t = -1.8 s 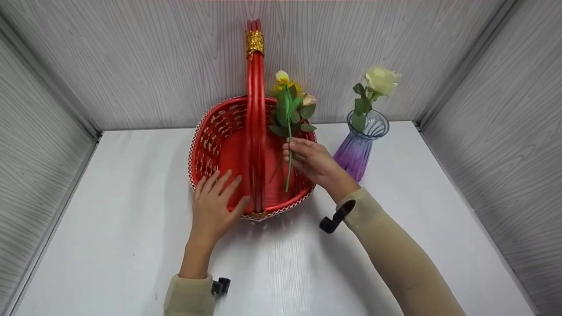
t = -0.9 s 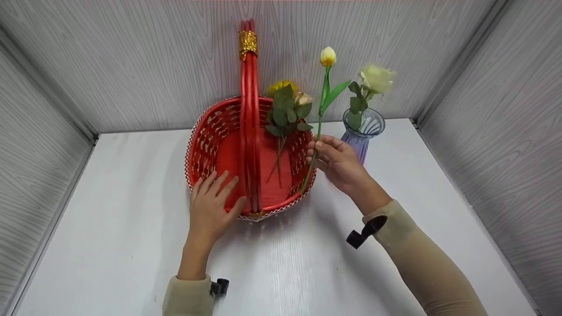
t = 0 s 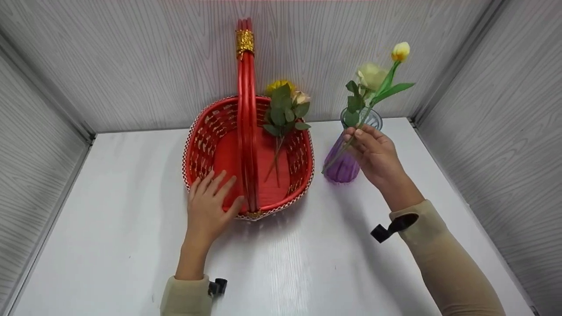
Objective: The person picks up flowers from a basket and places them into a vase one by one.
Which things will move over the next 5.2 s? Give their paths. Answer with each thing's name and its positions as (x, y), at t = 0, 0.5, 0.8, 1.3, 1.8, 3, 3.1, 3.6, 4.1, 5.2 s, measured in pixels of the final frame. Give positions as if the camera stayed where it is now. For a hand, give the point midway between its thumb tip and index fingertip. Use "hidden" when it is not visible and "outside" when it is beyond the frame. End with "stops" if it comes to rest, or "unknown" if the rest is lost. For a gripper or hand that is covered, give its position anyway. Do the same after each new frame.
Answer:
pale yellow tulip: (376, 98) (400, 102) (412, 100) (432, 95) (426, 89) (402, 94) (402, 94) (384, 112) stops
right hand: (352, 126) (374, 119) (386, 113) (406, 101) (399, 100) (373, 109) (373, 111) (368, 121) (343, 138) (291, 137)

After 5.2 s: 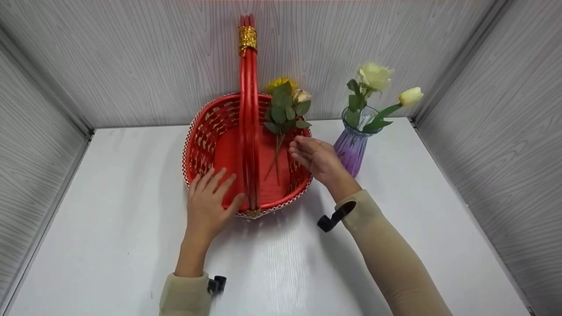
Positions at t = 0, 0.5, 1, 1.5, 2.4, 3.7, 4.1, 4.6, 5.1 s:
right hand: (292, 135) (279, 134) (280, 132) (282, 133) (280, 135) (278, 134) stops

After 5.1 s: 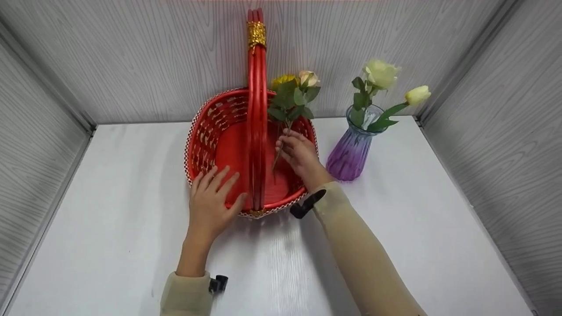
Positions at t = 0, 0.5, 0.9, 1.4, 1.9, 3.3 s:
peach rose: (294, 108) (292, 108) (291, 109) (286, 106) (292, 97) (298, 119)
right hand: (279, 130) (277, 131) (274, 133) (273, 132) (283, 128) (330, 131)

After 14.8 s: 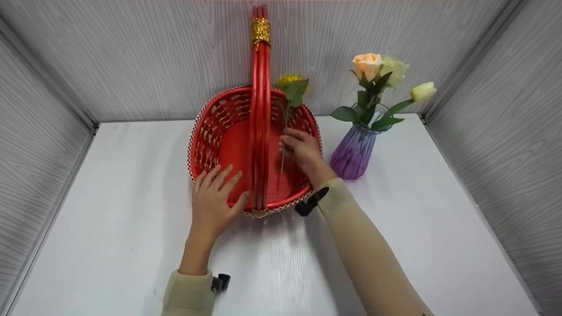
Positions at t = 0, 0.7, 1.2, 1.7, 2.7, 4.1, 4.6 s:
yellow sunflower: (288, 109) (288, 98) (283, 103) (285, 107) (278, 108) (292, 108) (301, 110)
right hand: (280, 130) (278, 132) (272, 134) (276, 133) (272, 133) (284, 130) (294, 133)

